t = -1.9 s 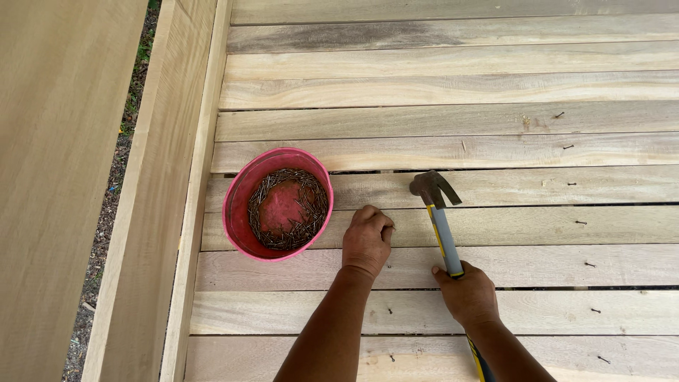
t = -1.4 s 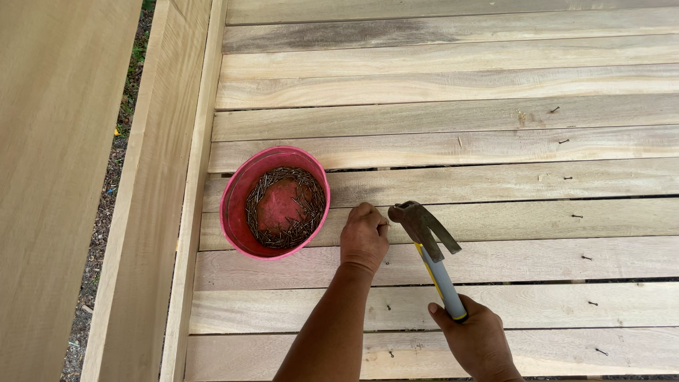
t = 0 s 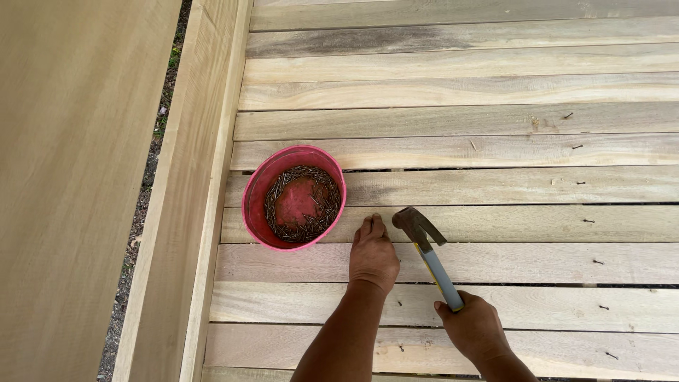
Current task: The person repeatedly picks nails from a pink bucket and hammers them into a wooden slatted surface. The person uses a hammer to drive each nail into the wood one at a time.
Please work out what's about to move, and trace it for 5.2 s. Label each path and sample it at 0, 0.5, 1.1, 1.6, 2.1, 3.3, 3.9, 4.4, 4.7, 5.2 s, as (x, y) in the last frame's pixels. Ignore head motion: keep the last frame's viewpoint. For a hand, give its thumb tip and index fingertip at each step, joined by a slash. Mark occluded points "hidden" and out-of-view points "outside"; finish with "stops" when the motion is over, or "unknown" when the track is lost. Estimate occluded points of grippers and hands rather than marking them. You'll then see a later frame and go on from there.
claw hammer with grey and yellow handle: (438, 272) (444, 262) (448, 251) (450, 235) (450, 237) (451, 236) (450, 238) (448, 244) stops
small metal nail: hidden hidden hidden hidden hidden hidden (388, 222) (398, 192) stops
left hand: (383, 248)/(378, 227) (385, 248)/(380, 228) (385, 247)/(380, 227) (325, 194)/(325, 170) (325, 201)/(335, 192) (316, 201)/(322, 192) (389, 221)/(390, 218) (398, 191)/(398, 190) stops
right hand: (433, 301)/(444, 309) (443, 296)/(456, 308) (439, 290)/(453, 297) (442, 265)/(450, 276) (442, 265)/(450, 276) (443, 266)/(451, 279) (442, 268)/(449, 278) (441, 270)/(448, 276) (441, 273)/(448, 280) (435, 272)/(446, 286)

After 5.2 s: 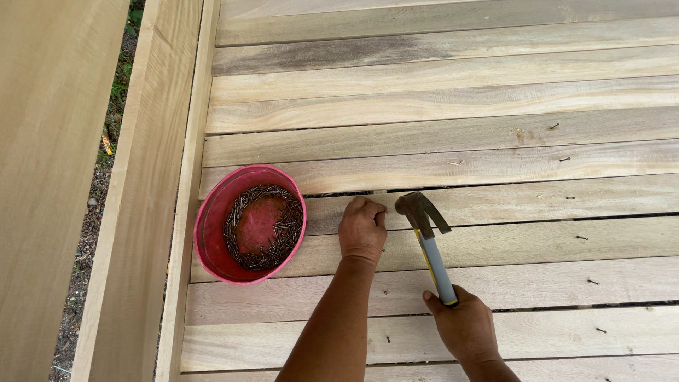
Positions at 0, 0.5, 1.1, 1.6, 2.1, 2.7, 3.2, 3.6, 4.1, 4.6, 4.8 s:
claw hammer with grey and yellow handle: (435, 264) (431, 264) (424, 249) (423, 247) (429, 246) (434, 231) stops
left hand: (384, 212)/(384, 212) (373, 220)/(375, 210) (373, 238)/(363, 214) (375, 238)/(366, 217) (377, 236)/(368, 215) (370, 226)/(370, 215) (280, 231)/(291, 198) (288, 233)/(297, 221) (282, 209)/(283, 209) (281, 209)/(290, 202) (280, 205)/(285, 199)
right hand: (425, 295)/(436, 308) (423, 293)/(437, 306) (415, 283)/(427, 295) (417, 284)/(431, 298) (419, 284)/(431, 299) (423, 264)/(435, 274) stops

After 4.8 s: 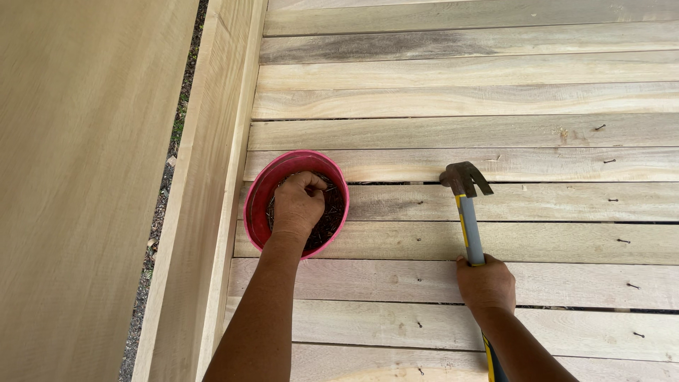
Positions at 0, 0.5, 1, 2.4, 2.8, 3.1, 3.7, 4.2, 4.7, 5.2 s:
claw hammer with grey and yellow handle: (469, 226) (470, 227) (470, 228) (458, 209) (456, 215) (456, 213) (457, 207) (456, 210) (460, 214) (463, 183)
small metal nail: (325, 191) (310, 177) (387, 167) (390, 160) (409, 171) (413, 169) stops
left hand: (319, 192)/(324, 187) (311, 182)/(314, 172) (383, 161)/(386, 160) (385, 166)/(393, 150) (408, 168)/(409, 169) (411, 168)/(411, 169) (413, 170)/(412, 171) (416, 171)/(412, 171) (409, 176)/(408, 160) (383, 191)/(384, 164)
right hand: (459, 258)/(467, 273) (460, 258)/(468, 274) (460, 260)/(467, 274) (449, 239)/(459, 249) (451, 243)/(460, 251) (448, 240)/(457, 249) (448, 234)/(457, 250) (450, 238)/(462, 251) (454, 242)/(466, 254) (452, 217)/(463, 228)

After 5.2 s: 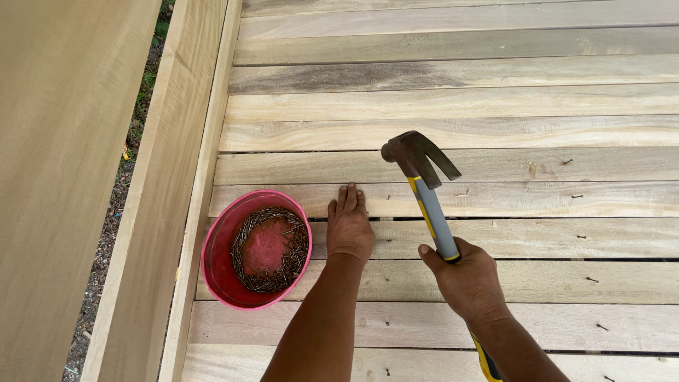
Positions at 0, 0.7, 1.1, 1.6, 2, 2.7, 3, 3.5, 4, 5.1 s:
claw hammer with grey and yellow handle: (433, 215) (429, 246) (425, 244) (438, 231) (438, 233) (420, 234) (418, 231) (424, 221) stops
left hand: (356, 219)/(358, 190) (356, 219)/(358, 189) (359, 219)/(359, 190) (384, 207)/(389, 196) (369, 221)/(376, 196) (362, 215)/(355, 192) (365, 216)/(356, 195) (344, 198)/(347, 183) (304, 211)/(295, 196) (291, 216)/(294, 209)
right hand: (421, 252)/(434, 262) (428, 272)/(438, 282) (424, 272)/(435, 283) (427, 263)/(440, 280) (429, 266)/(443, 281) (418, 272)/(433, 283) (414, 267)/(428, 277) (418, 253)/(429, 261) stops

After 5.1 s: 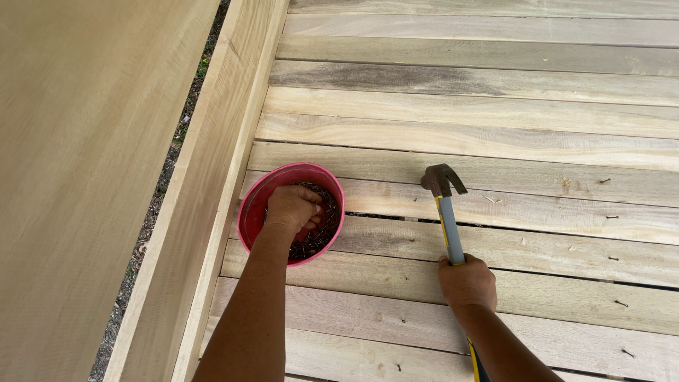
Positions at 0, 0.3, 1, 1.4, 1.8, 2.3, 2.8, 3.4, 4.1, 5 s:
claw hammer with grey and yellow handle: (449, 226) (451, 228) (452, 228) (454, 222) (454, 223) (457, 220) (462, 204) (447, 215) (450, 210) (456, 209)
small metal nail: hidden (334, 170) (401, 171) (417, 166) stops
left hand: (318, 207)/(321, 201) (333, 171)/(335, 167) (400, 173)/(400, 170) (413, 168)/(413, 171) (411, 176)/(412, 173) (412, 175)/(414, 175) (391, 179)/(392, 181) (395, 178)/(395, 180) (393, 175)/(395, 178) (321, 198)/(313, 186)
right hand: (443, 258)/(451, 268) (442, 261)/(451, 272) (443, 255)/(453, 268) (443, 249)/(453, 263) (444, 249)/(452, 263) (445, 244)/(455, 258) (449, 235)/(459, 247) (439, 239)/(449, 251) (438, 240)/(451, 253) (440, 239)/(450, 263)

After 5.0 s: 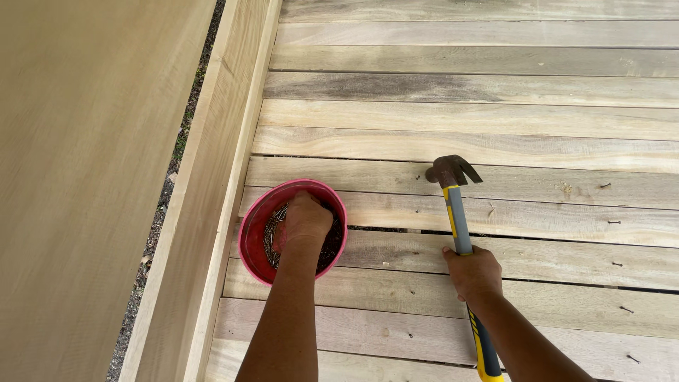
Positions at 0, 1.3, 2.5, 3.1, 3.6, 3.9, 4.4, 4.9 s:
claw hammer with grey and yellow handle: (457, 218) (459, 216) (456, 224) (456, 194) (455, 194) (455, 194) (458, 183) (458, 185)
small metal nail: hidden (330, 210) (385, 155) (411, 154) (416, 150) stops
left hand: (321, 210)/(312, 198) (325, 215)/(328, 211) (382, 155)/(386, 151) (411, 150)/(411, 149) (413, 147)/(415, 147) (416, 153)/(415, 153) (417, 153)/(413, 156) (397, 165)/(399, 158)
right hand: (443, 248)/(453, 271) (444, 248)/(457, 265) (441, 254)/(451, 274) (445, 221)/(452, 235) (445, 223)/(452, 235) (444, 222)/(453, 235) (445, 210)/(456, 224) (450, 210)/(463, 224)

